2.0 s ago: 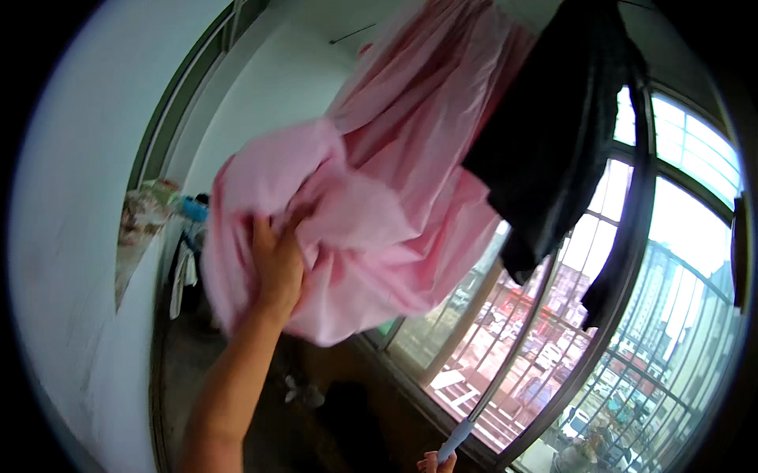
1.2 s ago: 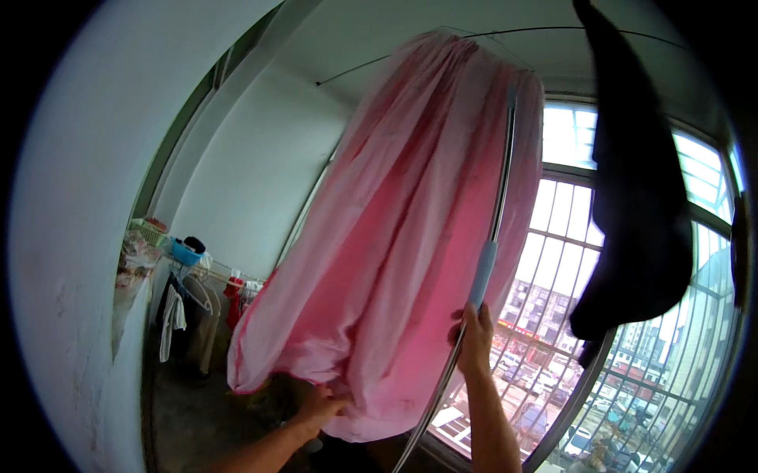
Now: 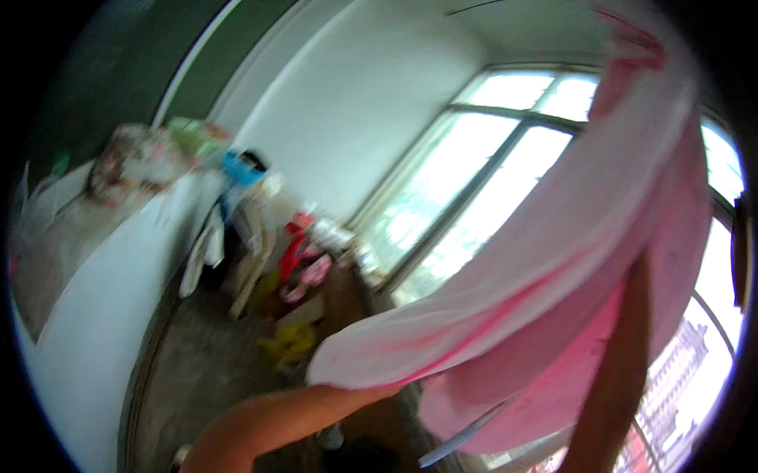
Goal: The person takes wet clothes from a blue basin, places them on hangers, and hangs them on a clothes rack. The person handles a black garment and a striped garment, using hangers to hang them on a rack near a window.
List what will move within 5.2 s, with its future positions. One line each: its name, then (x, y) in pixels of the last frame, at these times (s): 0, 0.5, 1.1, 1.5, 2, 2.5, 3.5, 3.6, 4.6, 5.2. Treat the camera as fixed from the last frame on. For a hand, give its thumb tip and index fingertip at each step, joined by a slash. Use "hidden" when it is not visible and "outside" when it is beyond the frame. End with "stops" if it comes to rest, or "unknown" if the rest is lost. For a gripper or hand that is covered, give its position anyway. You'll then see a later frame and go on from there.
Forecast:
pink bed sheet: (574, 272) (473, 280) (354, 170) (313, 208) (329, 261) (393, 259) (393, 259) (393, 259) hidden hidden
metal clothes pole with blue grip: (491, 416) (463, 380) (460, 230) (359, 356) (327, 446) outside hidden hidden hidden hidden
black bra: (252, 160) (252, 160) (252, 160) (252, 160) (252, 160) (252, 160) (252, 160) (252, 160) (283, 176) (318, 161)
left hand: (437, 359)/(434, 362) (403, 288)/(403, 303) (340, 230)/(346, 251) (318, 229)/(321, 247) (330, 263)/(328, 276) (297, 424)/(296, 423) (349, 361)/(371, 333) (336, 358)/(357, 337) (260, 233)/(262, 234) (299, 173)/(294, 152)
right hand: (616, 185)/(608, 184) (538, 164)/(538, 166) (471, 178)/(477, 187) (337, 353)/(347, 354) (367, 436)/(365, 442) (405, 469)/outside (249, 332)/(248, 326) (249, 318)/(248, 312) (291, 172)/(291, 174) (343, 149)/(336, 149)

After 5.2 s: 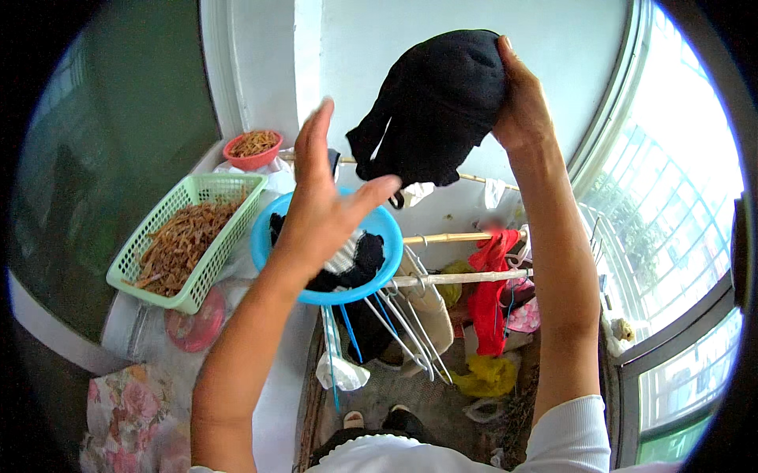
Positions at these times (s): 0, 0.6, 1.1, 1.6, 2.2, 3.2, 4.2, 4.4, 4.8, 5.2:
black bra: (436, 106) (505, 149) (513, 144) (516, 159) (492, 150) (454, 181) (452, 189) stops
black and white striped garment: (347, 257) (347, 257) (347, 257) (347, 257) (347, 257) (347, 257) (334, 254) (327, 256) (313, 254) (333, 233)
left hand: (392, 193)/(336, 124) (486, 154)/(471, 120) (484, 110)/(477, 109) (503, 153)/(478, 145) (483, 110)/(476, 112) (437, 173)/(429, 162) (325, 246)/(289, 221) (314, 235)/(286, 216) (279, 266)/(270, 253) (276, 266)/(269, 254)
right hand: (503, 44)/(474, 47) (538, 139)/(525, 135) (530, 142)/(517, 142) (522, 135)/(512, 136) (501, 170)/(505, 140) (440, 161)/(453, 155) (414, 167)/(415, 144) (359, 238)/(340, 184) (316, 274)/(292, 213) (347, 189)/(328, 173)

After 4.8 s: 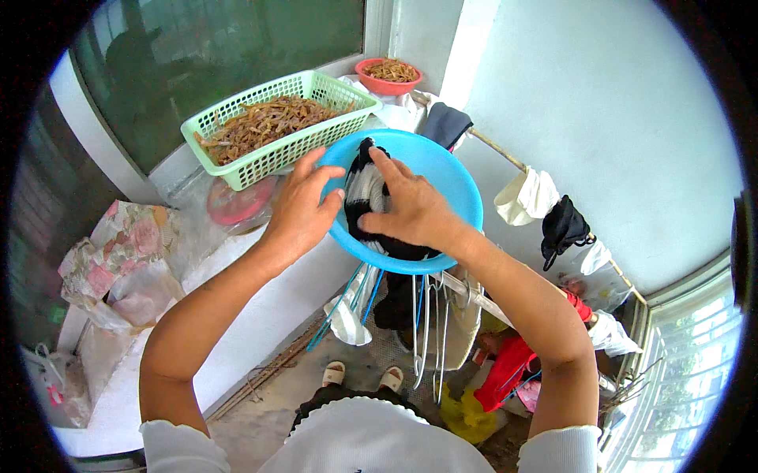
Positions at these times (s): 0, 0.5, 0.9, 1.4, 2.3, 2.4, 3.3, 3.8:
black and white striped garment: (373, 201) (405, 193) (509, 98) (653, 97) outside outside (427, 452) (431, 451)
left hand: (334, 194)/(334, 176) (333, 193)/(335, 177) (339, 196)/(339, 177) (459, 210)/(454, 127) (493, 468)/(526, 418) (435, 456)/(465, 421) (438, 446)/(441, 444) (436, 435)/(429, 436)
right hand: (366, 223)/(379, 151) (447, 157)/(438, 130) (598, 98)/(587, 85) unknown

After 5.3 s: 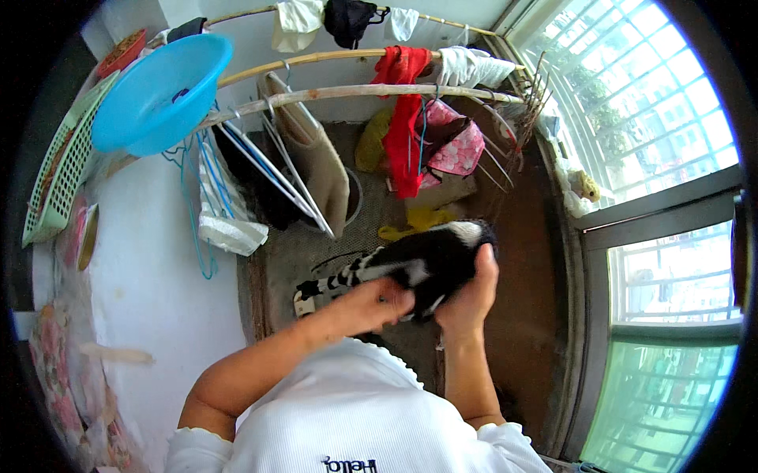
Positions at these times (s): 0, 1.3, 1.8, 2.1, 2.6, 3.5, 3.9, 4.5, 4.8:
black and white striped garment: (420, 266) (317, 270) (279, 292) (255, 299) (244, 301) (274, 314) (284, 298) (318, 279) (316, 285)
white plastic hanger: (275, 175) (275, 175) (275, 175) (247, 153) (287, 189) (263, 263) (331, 254) (319, 285) (341, 311)
left hand: (412, 301)/(403, 296) (229, 279)/(231, 259) (275, 304)/(276, 288) (254, 313)/(255, 301) (234, 308)/(236, 300) (236, 347)/(237, 329) (212, 310)/(207, 299) (211, 265)/(204, 258) (234, 241)/(224, 233)
right hand: (477, 249)/(450, 233) (393, 297)/(419, 306) (303, 218)/(308, 197) (266, 171)/(271, 158) (322, 219)/(319, 214) (301, 288)/(293, 269) (369, 298)/(372, 291) (398, 331)/(403, 320) (410, 344)/(410, 334)

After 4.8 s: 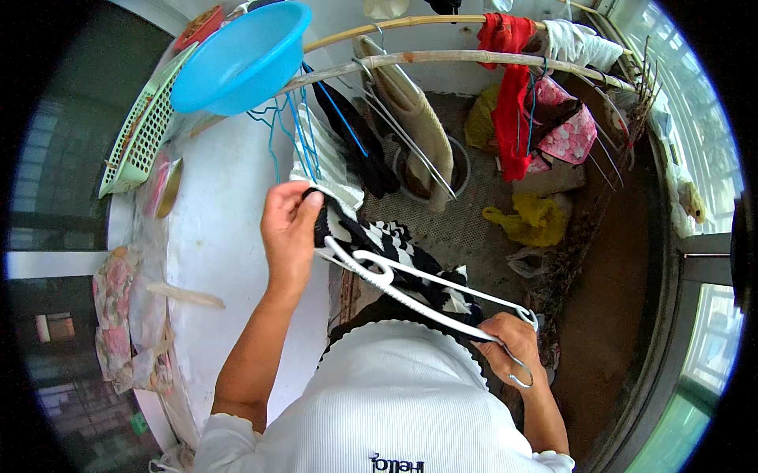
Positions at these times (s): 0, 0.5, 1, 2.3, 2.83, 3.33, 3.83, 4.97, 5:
black and white striped garment: (397, 258) (421, 266) (445, 251) (482, 234) (491, 211) (479, 206) (469, 188) (463, 226) (465, 220)
white plastic hanger: (420, 290) (443, 282) (458, 243) (505, 211) (499, 185) (476, 161) (468, 210) (435, 205) (431, 197)
left hand: (317, 201)/(308, 192) (375, 264)/(377, 244) (396, 243)/(386, 236) (332, 239)/(332, 232) (362, 214)/(358, 210) (356, 234)/(361, 213) (337, 257)/(346, 245) (336, 241)/(346, 226) (343, 237)/(352, 223)
right hand: (482, 342)/(485, 330) (471, 314)/(472, 296) (519, 255)/(530, 233) (581, 188)/(585, 178) (705, 174)/(679, 184) (717, 146)/(671, 127) (682, 143)/(662, 138) (578, 126)/(590, 113) (572, 130)/(585, 116)

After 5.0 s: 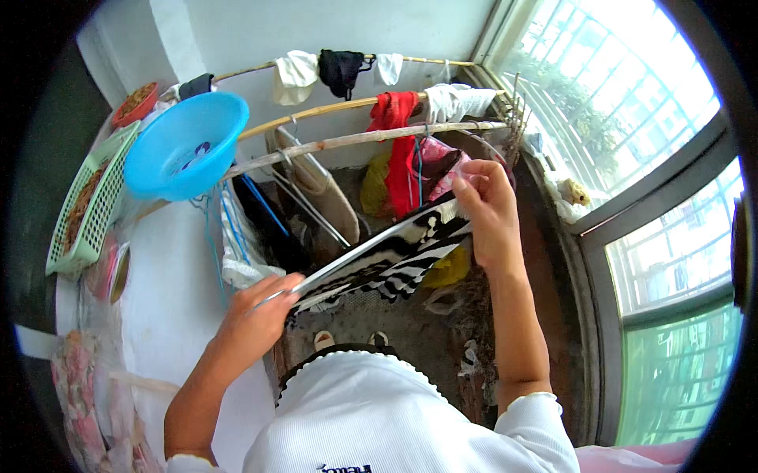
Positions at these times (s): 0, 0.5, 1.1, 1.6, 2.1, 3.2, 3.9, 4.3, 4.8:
black and white striped garment: (388, 263) (369, 285) (386, 303) (461, 308) (435, 285) (373, 228) (379, 232) (423, 230) (498, 214)
white plastic hanger: (361, 252) (372, 247) (380, 282) (455, 285) (434, 238) (386, 187) (403, 198) (484, 175) (645, 137)
beige garment on a hanger: (320, 195) (320, 195) (320, 195) (320, 195) (320, 195) (304, 179) (316, 174) (311, 200) (311, 200)
thin silver wire hanger: (311, 210) (311, 210) (311, 210) (311, 210) (311, 210) (302, 212) (276, 206) (281, 220) (281, 220)
left hand: (295, 299)/(300, 287) (329, 269)/(330, 259) (292, 304)/(299, 281) (315, 282)/(319, 262) (344, 231)/(357, 208) (324, 225)/(322, 221) (311, 225)/(310, 223) (345, 279)/(341, 267) (379, 286)/(382, 285)
right hand: (450, 182)/(458, 169) (457, 231)/(460, 203) (481, 284)/(472, 264) (537, 301)/(531, 284) (480, 271)/(479, 267) (416, 220)/(415, 216) (436, 255)/(433, 248) (549, 264)/(540, 250) (674, 285)/(663, 260)

